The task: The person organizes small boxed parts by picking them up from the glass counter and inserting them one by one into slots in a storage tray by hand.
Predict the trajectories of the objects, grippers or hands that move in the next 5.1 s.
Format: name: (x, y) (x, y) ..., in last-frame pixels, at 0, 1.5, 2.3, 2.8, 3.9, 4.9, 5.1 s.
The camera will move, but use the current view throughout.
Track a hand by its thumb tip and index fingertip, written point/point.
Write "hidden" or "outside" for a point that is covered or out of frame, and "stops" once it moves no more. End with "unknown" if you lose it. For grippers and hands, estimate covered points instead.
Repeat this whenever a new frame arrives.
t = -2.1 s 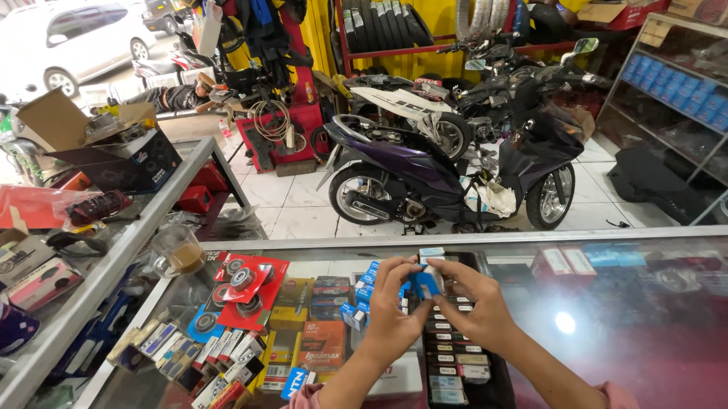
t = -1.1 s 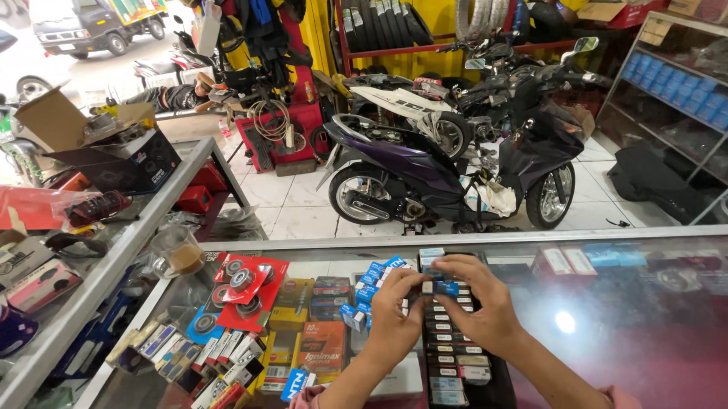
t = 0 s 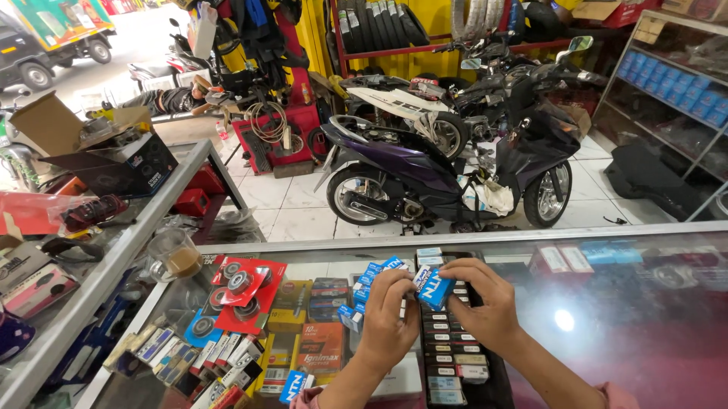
small blue NTN bearing box: (433, 286) (434, 279) (430, 276) (434, 270) stops
small blue NTN bearing box: hidden hidden hidden (380, 335) (417, 325) (459, 250) (457, 256)
left hand: (414, 298)/(413, 285) (422, 294)/(423, 273) (431, 303)/(423, 270) (358, 317)/(362, 299) (414, 338)/(413, 317) (445, 275)/(451, 254) (445, 276)/(448, 255)
right hand: (446, 294)/(446, 272) (444, 291)/(445, 271) (446, 281)/(446, 263) (400, 332)/(393, 318) (429, 349)/(432, 326) (467, 260)/(468, 247) (465, 262)/(465, 250)

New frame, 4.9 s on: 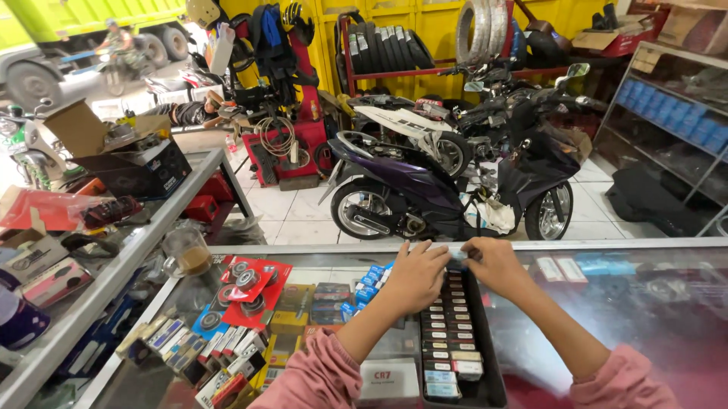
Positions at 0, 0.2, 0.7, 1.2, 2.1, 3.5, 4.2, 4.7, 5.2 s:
small blue NTN bearing box: hidden hidden hidden (380, 311) (389, 313) (448, 267) stops
left hand: (442, 273)/(448, 254) (442, 274)/(445, 256) (424, 276)/(426, 251) (370, 317)/(375, 308) (382, 322)/(384, 300) (422, 278)/(436, 259) (430, 283)/(437, 261) (376, 310)/(375, 301) (384, 308)/(382, 289)
right hand: (464, 262)/(464, 249) (462, 264)/(462, 252) (445, 269)/(445, 251) (401, 322)/(397, 313) (383, 323)/(376, 299) (455, 266)/(454, 253) (453, 270)/(455, 264) (399, 311)/(397, 303) (386, 306)/(385, 290)

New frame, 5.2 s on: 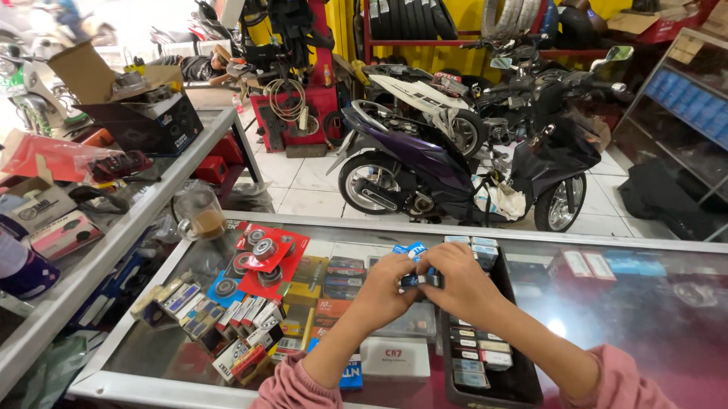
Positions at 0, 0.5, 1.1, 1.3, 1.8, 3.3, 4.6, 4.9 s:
small blue NTN bearing box: (419, 279) (426, 282) (492, 246) (500, 245) (506, 256) (483, 258) stops
small blue NTN bearing box: (350, 373) (350, 373) hidden hidden hidden (363, 363) (450, 286) (447, 290)
left hand: (421, 290)/(421, 271) (426, 290)/(427, 275) (485, 250)/(490, 234) (494, 249)/(498, 236) (484, 256)/(487, 251) (357, 387)/(352, 347) (449, 297)/(442, 277) (451, 300)/(447, 281)
right hand: (425, 288)/(425, 272) (440, 294)/(440, 277) (506, 253)/(501, 236) (512, 252)/(506, 236) (502, 261)/(502, 250) (373, 380)/(360, 354) (470, 301)/(462, 274) (468, 301)/(464, 281)

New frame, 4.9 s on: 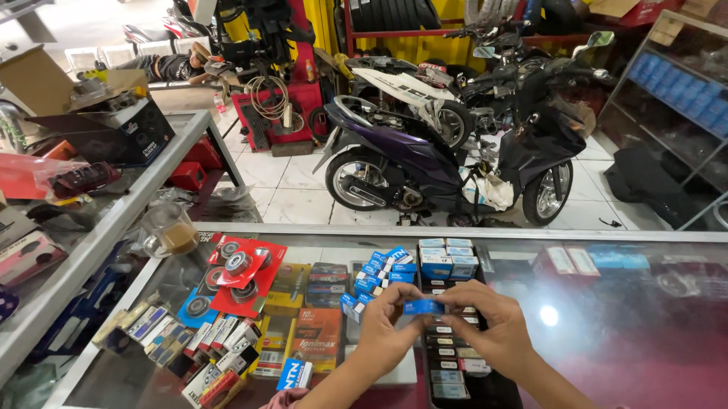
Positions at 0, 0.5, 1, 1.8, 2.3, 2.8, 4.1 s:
small blue NTN bearing box: (424, 308) (427, 309) (431, 309) (420, 310) (419, 310) (420, 310) (438, 273)
left hand: (429, 319)/(423, 299) (426, 320)/(425, 299) (418, 306)/(430, 292) (408, 293)/(435, 294) (407, 293)/(434, 296) (408, 294)/(434, 297) (427, 283)/(428, 265)
right hand: (446, 321)/(441, 300) (443, 324)/(438, 294) (450, 312)/(441, 294) (437, 338)/(428, 290) (434, 338)/(428, 292) (435, 339)/(428, 292) (446, 283)/(443, 264)

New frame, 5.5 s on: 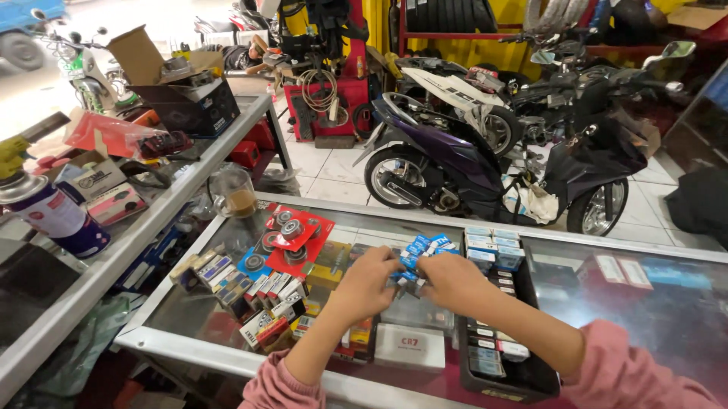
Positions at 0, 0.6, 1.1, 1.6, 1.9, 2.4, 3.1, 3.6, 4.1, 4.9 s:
small blue and white parts box: (409, 276) (431, 267) (481, 248) (486, 236) (514, 219) (515, 262) (520, 292) (529, 335) (520, 346) (505, 343)
left hand: (397, 289)/(401, 272) (408, 292)/(409, 273) (469, 253)/(470, 246) (471, 236)/(475, 228) (492, 217)/(497, 206) (495, 267)/(498, 249) (511, 292)/(511, 312) (512, 337)/(513, 317) (489, 349)/(504, 336) (491, 356)/(492, 348)
right hand: (421, 292)/(423, 277) (437, 270)/(435, 263) (493, 255)/(488, 245) (497, 239)/(491, 224) (519, 237)/(524, 196) (527, 281)/(529, 239) (530, 279)/(522, 272) (534, 354)/(520, 322) (536, 365)/(523, 347) (524, 354)/(507, 341)

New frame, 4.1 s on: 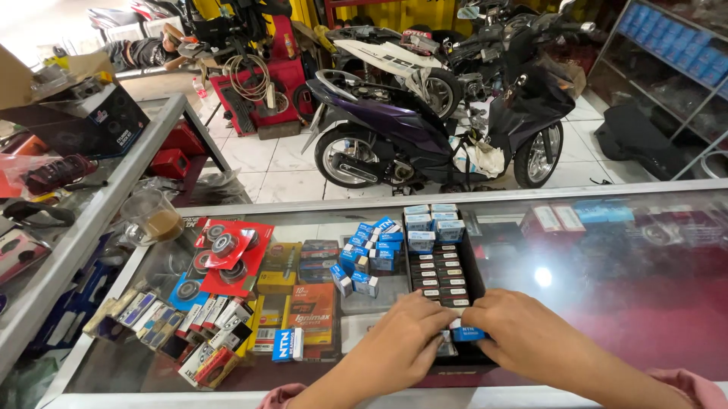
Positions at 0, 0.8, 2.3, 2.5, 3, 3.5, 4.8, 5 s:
small blue NTN bearing box: (365, 284) (365, 284) (365, 284) (364, 283) (380, 284) (380, 289) (446, 226) (448, 238)
left hand: (436, 341)/(450, 324) (438, 350)/(440, 339) (353, 296)/(355, 278) (357, 294)/(356, 277) (371, 297)/(369, 279) (370, 299)/(370, 280) (437, 243)/(440, 232) (438, 251)/(436, 224)
right hand: (485, 346)/(471, 330) (476, 332)/(459, 322) (380, 295)/(376, 288) (379, 310)/(372, 279) (382, 299)/(380, 280) (383, 304)/(379, 283) (457, 243)/(457, 238) (456, 254)/(459, 228)

